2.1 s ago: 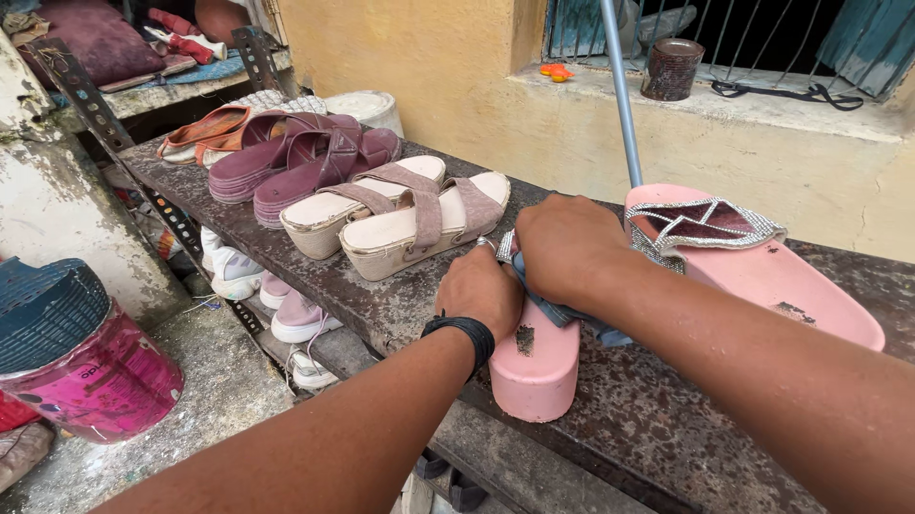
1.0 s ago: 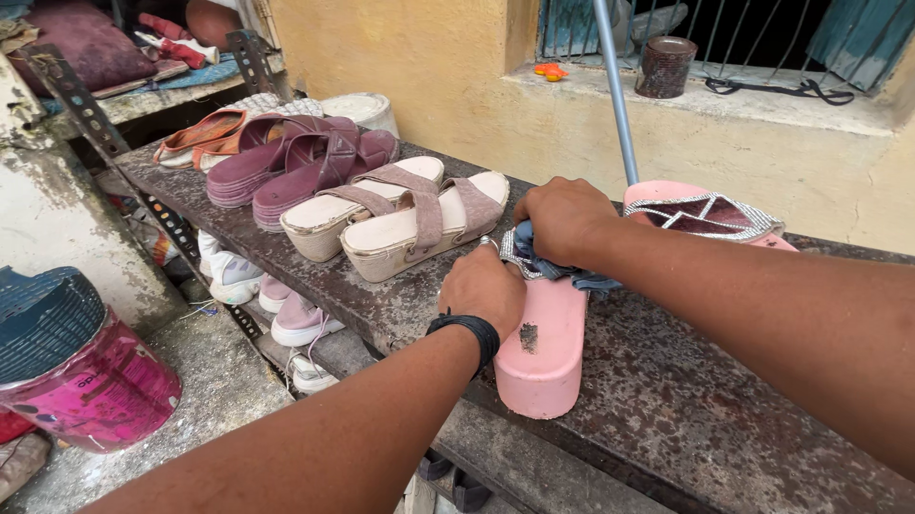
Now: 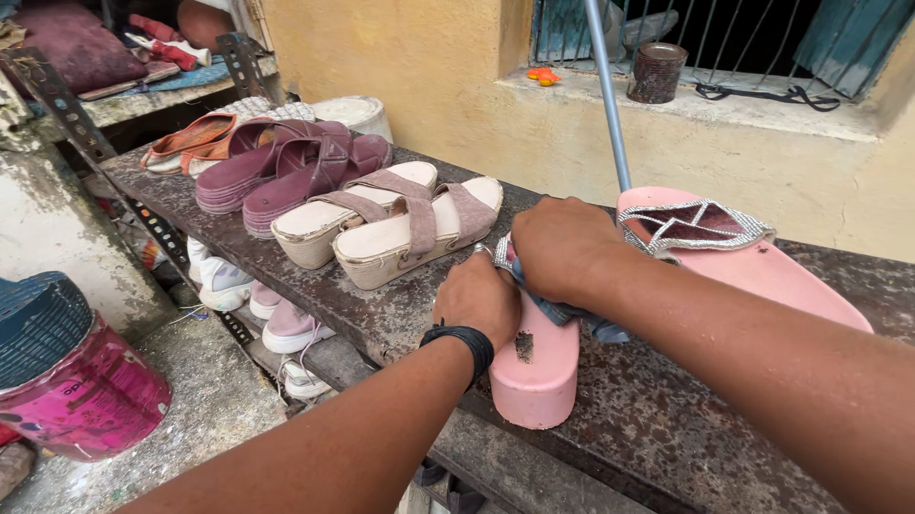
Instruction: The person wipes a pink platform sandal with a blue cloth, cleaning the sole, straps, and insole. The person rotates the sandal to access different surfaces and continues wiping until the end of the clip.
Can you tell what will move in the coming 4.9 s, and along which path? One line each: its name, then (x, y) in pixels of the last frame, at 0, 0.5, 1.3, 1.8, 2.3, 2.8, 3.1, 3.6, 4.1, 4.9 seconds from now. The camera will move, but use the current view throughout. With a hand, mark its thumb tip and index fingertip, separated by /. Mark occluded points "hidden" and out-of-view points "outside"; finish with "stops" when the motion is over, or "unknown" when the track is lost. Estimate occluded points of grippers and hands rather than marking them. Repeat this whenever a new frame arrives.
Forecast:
blue cloth: (560, 308) (560, 280) (573, 310) (565, 289) (567, 286) (569, 302) (563, 291) (543, 287) (555, 309) (538, 286)
right hand: (541, 265)/(538, 257) (547, 251)/(536, 237) (554, 275)/(535, 260) (552, 260)/(537, 244) (557, 263)/(538, 242) (553, 272)/(529, 246) (552, 264)/(530, 237) (536, 261)/(532, 241) (540, 270)/(542, 252) (536, 261)/(530, 233)

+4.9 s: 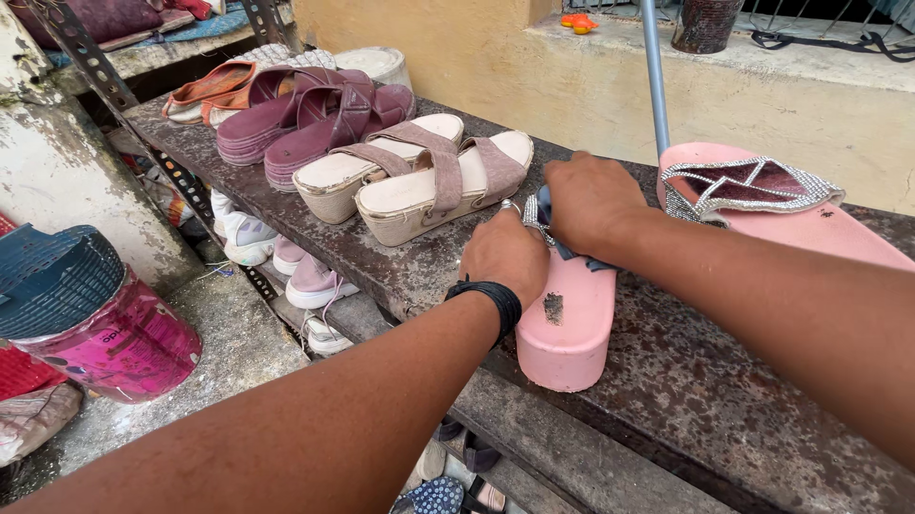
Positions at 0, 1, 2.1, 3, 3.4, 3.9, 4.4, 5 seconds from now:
blue cloth: (569, 248) (614, 260) (599, 209) (579, 215) (703, 235) (637, 361) (562, 221) (537, 216)
left hand: (531, 231)/(521, 229) (549, 226)/(528, 228) (534, 218)/(522, 232) (532, 229)/(527, 229) (541, 230)/(525, 231) (547, 211)/(527, 214) (528, 202)/(524, 215) (516, 214)/(513, 207)
right hand: (569, 221)/(563, 192) (591, 223)/(598, 207) (621, 209)/(600, 181) (605, 229)/(577, 200) (594, 242)/(571, 212) (594, 295)/(604, 232) (548, 290)/(547, 253) (556, 244)/(569, 250)

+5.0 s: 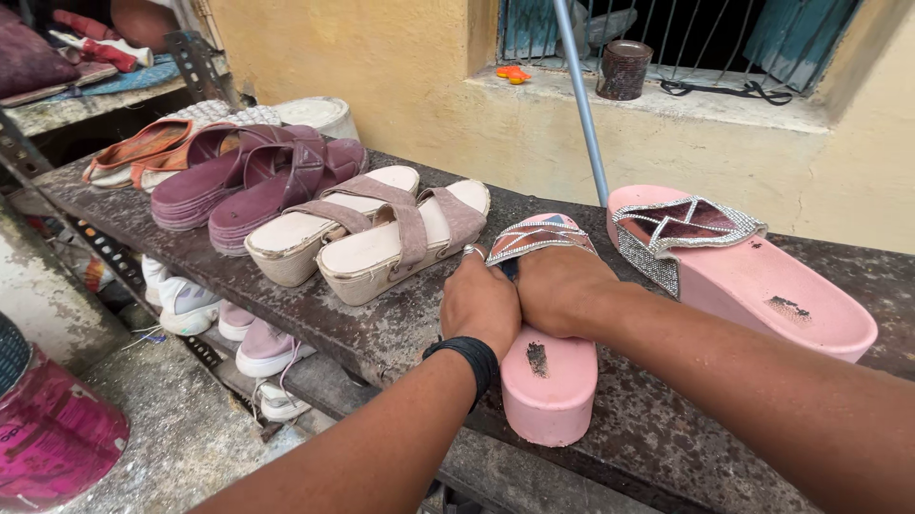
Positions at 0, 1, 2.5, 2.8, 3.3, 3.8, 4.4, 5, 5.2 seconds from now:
blue cloth: (512, 270) (499, 312) (527, 248) (509, 254) (526, 250) (509, 258) (505, 250) (503, 255) (499, 245)
pink platform sandal with rhinestone strap: (549, 328) (515, 310) (530, 301) stops
left hand: (492, 270)/(486, 262) (490, 238)/(495, 239) (492, 240)/(494, 241) (493, 243)/(496, 243) (494, 245)/(494, 245) (494, 242)/(495, 247) (489, 243)/(491, 245) stops
right hand: (535, 298)/(546, 300) (492, 291)/(515, 275) (520, 305)/(522, 261) (528, 275)/(530, 264) (520, 314)/(531, 264) (521, 280)/(529, 259) (511, 276)/(523, 272) (517, 287)/(529, 276) (509, 274)/(522, 276)

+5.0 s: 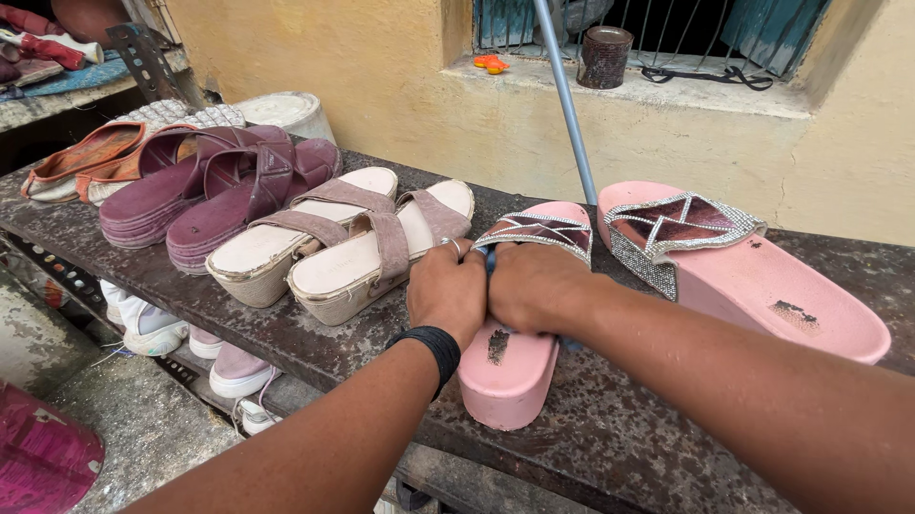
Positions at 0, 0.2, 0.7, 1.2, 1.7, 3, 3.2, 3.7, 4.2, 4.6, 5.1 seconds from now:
blue cloth: (490, 263) (486, 252) (493, 268) (505, 262) (490, 254) (496, 266) (489, 260) (656, 247) (741, 292) (696, 245) (676, 274)
pink platform sandal with rhinestone strap: (522, 314) (520, 313) (522, 318) (521, 320) (528, 319) (527, 320) (524, 321) (499, 305) (522, 303) stops
pink platform sandal with rhinestone strap: (741, 271) (741, 271) (741, 271) (741, 271) (741, 271) (741, 271) (741, 271) (741, 271) (698, 326) (736, 353) (692, 369)
left hand: (475, 249)/(477, 250) (472, 250)/(475, 249) (475, 252)/(474, 250) (472, 253)/(472, 252) (477, 255)/(478, 254) (476, 253)/(473, 244) (472, 256)/(471, 253) (467, 236)/(462, 235) (666, 288)/(616, 238) (715, 246)/(712, 252) (600, 206)/(633, 223)
right hand: (507, 297)/(519, 284) (498, 283)/(512, 284) (510, 301)/(518, 274) (507, 328)/(514, 285) (512, 287)/(519, 284) (513, 299)/(518, 272) (510, 290)/(515, 270) (611, 196)/(587, 203) (718, 242)/(735, 241) (677, 229)/(661, 194) (674, 244)/(644, 219)

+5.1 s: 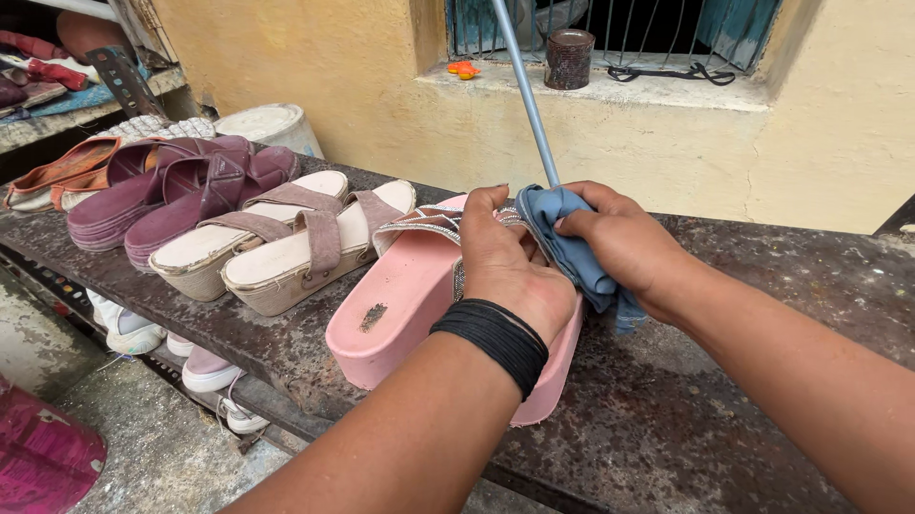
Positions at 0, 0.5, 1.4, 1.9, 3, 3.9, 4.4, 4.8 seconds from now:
blue cloth: (569, 250) (562, 202) (536, 198) (517, 50) outside outside outside outside
pink platform sandal with rhinestone strap: (550, 328) (552, 311) (466, 310) (530, 111) (738, 36) outside outside (581, 78)
left hand: (491, 189)/(536, 205) (483, 172)/(554, 195) (475, 154)/(544, 160) (645, 182)/(650, 177) (680, 143)/(667, 140) (588, 117)/(581, 125) (607, 125)/(601, 132) (664, 148)/(647, 144)
right hand: (561, 222)/(544, 201) (543, 172)/(530, 166) (541, 187)/(532, 140) (493, 13)/outside outside outside (663, 14)/outside (552, 41)/(466, 15)

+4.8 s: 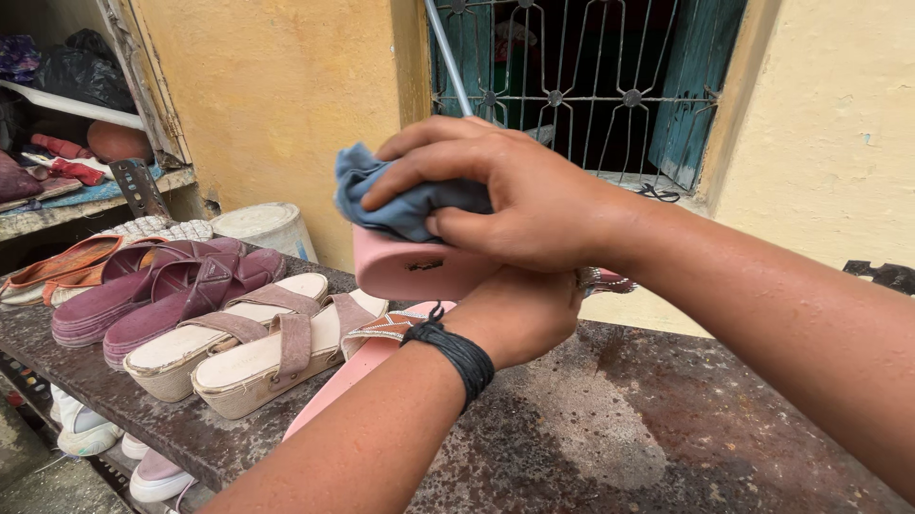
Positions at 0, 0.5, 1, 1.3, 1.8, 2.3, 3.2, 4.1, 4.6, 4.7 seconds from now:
blue cloth: (403, 197) (458, 199) (424, 194) (439, 205) (381, 229) (370, 248) (527, 250) (395, 242) (391, 252) (389, 251)
pink platform sandal with rhinestone strap: (472, 264) (446, 261) (438, 253) (427, 260) (457, 285) (465, 301) (449, 274) (487, 295) (480, 304) (474, 301)
left hand: (577, 288)/(568, 281) (546, 286)/(542, 280) (539, 286)/(545, 284) (527, 286)/(526, 282) (548, 301)/(550, 291) (555, 310)/(558, 303) (510, 327)/(524, 320) (556, 327)/(540, 318) (545, 339)/(534, 340) (548, 333)/(537, 330)
right hand: (461, 224)/(392, 207) (462, 229)/(417, 204) (434, 205)/(399, 161) (469, 218)/(428, 191) (423, 246)/(371, 222) (406, 254)/(361, 228) (524, 258)/(489, 238) (428, 251)/(384, 227) (419, 260)/(378, 241) (424, 262)/(381, 243)

